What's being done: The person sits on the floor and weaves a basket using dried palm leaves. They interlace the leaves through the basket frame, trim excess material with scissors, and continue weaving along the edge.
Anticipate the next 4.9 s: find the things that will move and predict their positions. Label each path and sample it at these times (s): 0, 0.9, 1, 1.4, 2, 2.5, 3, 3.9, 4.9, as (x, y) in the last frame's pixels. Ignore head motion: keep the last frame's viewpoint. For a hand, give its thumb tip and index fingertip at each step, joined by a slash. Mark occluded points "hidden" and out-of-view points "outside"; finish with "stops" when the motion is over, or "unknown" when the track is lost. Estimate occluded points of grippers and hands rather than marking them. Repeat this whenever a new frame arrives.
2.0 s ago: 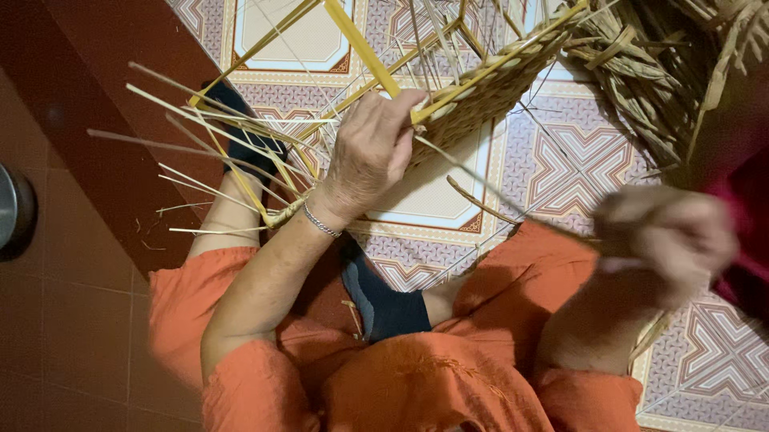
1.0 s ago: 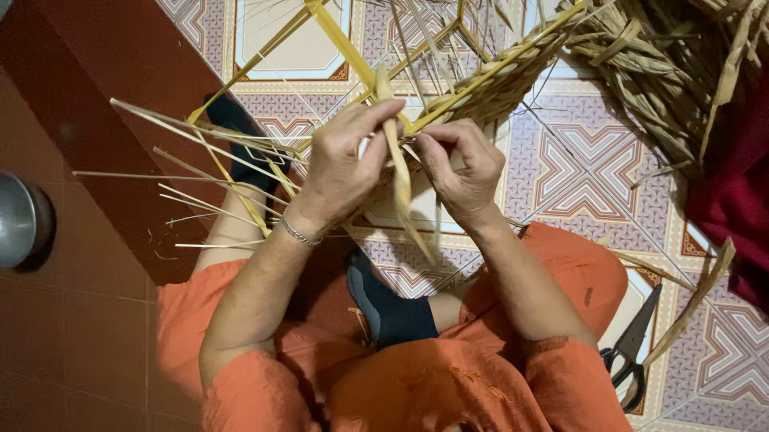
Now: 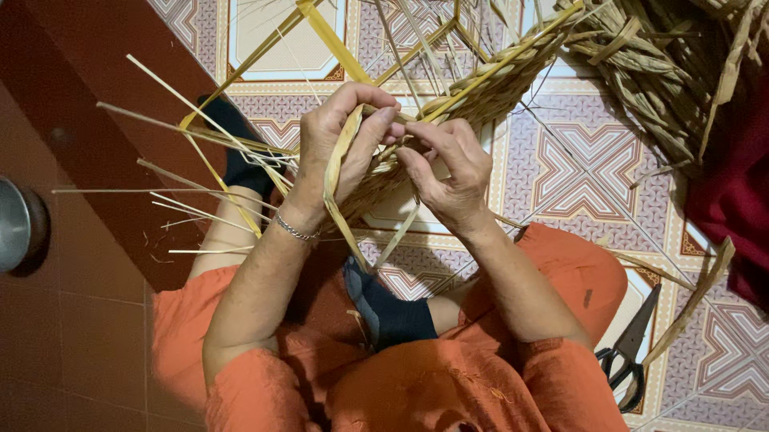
dried palm leaf weaving strip: (346, 234) (359, 219) (356, 215) (401, 207) (375, 211) (382, 207) (367, 205) (503, 155) (466, 156)
left hand: (389, 109)/(393, 104) (409, 111)/(408, 97) (409, 112)/(407, 100) (412, 116)/(405, 105) (405, 115)/(406, 108) (403, 115)/(404, 97) (411, 130)/(398, 62) (395, 132)/(394, 127) (414, 139)/(395, 135)
right hand: (403, 150)/(413, 125) (417, 131)/(433, 130) (418, 134)/(433, 132) (418, 135)/(438, 127) (419, 131)/(429, 124) (415, 132)/(426, 121) (437, 141)/(443, 143) (532, 158)/(551, 122) (463, 164)/(475, 164)

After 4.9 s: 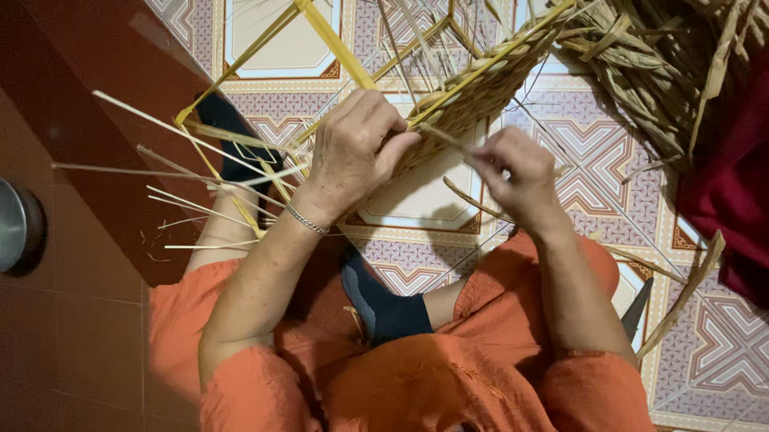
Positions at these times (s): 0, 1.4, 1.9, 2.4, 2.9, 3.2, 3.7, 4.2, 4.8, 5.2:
partly woven basket with yellow frame: (413, 124) (400, 132) (390, 134) (392, 134) (417, 112) (410, 117) (402, 124) (407, 120) stops
dried palm leaf weaving strip: (466, 151) (277, 42) (298, 31) (312, 27) (410, 202) (394, 141) (390, 171) (395, 174) (402, 169) (398, 152)
left hand: (414, 134)/(395, 130) (212, 14)/(223, 7) outside outside (420, 124)/(408, 86) (423, 216)/(430, 179) (380, 92)/(369, 85) (397, 102)/(394, 100) (408, 104)/(399, 91) (408, 101)/(399, 92)
right hand: (464, 160)/(476, 160) (427, 120)/(434, 90) (399, 129)/(404, 113) (413, 136)/(412, 123) (422, 129)/(438, 122) (420, 129)/(434, 121) (419, 126)/(431, 122) (418, 126)/(432, 119) (418, 121)/(424, 112) (433, 121)/(435, 126)

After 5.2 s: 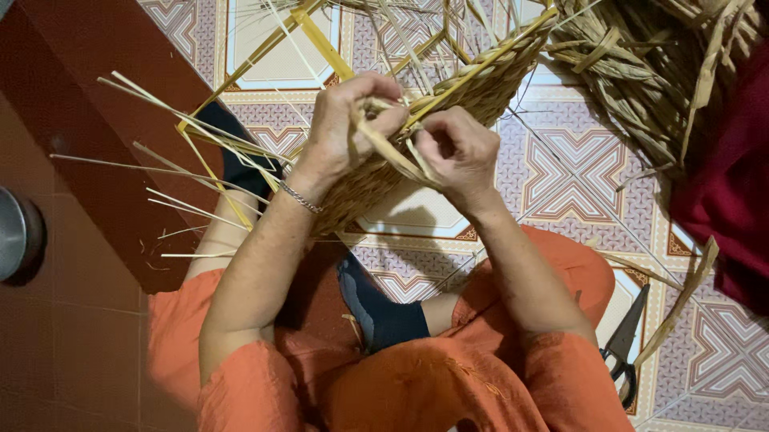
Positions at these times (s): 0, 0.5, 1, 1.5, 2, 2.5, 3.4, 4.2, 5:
dried palm leaf weaving strip: (396, 158) (495, 159) (472, 139) (471, 141) (545, 148) (605, 161) (421, 208) (409, 148) (405, 145)
left hand: (406, 109)/(397, 100) (402, 114)/(405, 106) (404, 122)/(401, 100) (405, 125)/(402, 124) (405, 121)/(398, 99) (370, 119)/(369, 96) (402, 123)/(394, 103) (408, 109)/(397, 97) (402, 109)/(407, 102)
right hand: (430, 128)/(432, 133) (519, 168)/(528, 172) (502, 137)/(499, 117) (485, 147)/(488, 152) (579, 188)/(568, 163) (667, 185)/(664, 147) (474, 159)/(453, 168) (422, 126)/(436, 121) (484, 132)/(484, 138)

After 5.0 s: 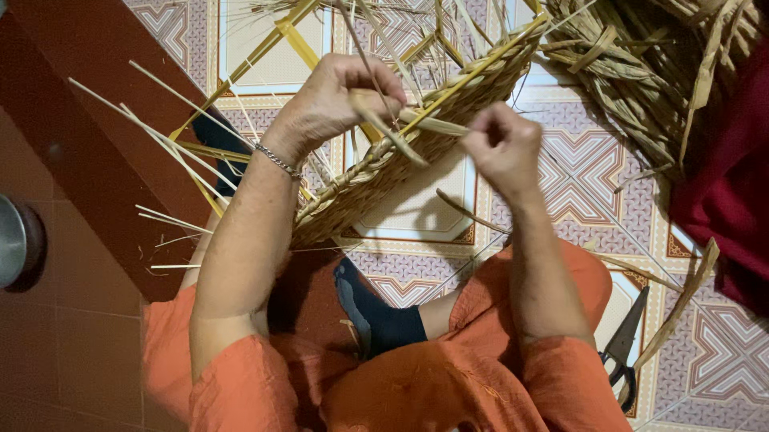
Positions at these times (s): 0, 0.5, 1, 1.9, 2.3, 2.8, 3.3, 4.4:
dried palm leaf weaving strip: (402, 144) (533, 132) (478, 145) (505, 151) (617, 168) (449, 146) (577, 139) (468, 137)
left hand: (399, 108)/(403, 101) (405, 122)/(406, 122) (404, 104)/(394, 115) (393, 105)/(395, 102) (404, 98)/(407, 88) (432, 112)/(422, 79) (419, 81)/(396, 75) (424, 90)/(427, 60)
right hand: (480, 131)/(480, 136) (600, 133)/(599, 116) (482, 104)/(496, 116) (536, 153)/(522, 147) (596, 183)/(565, 173) (473, 183)/(498, 214) (560, 151)/(526, 165) (494, 152)/(478, 182)

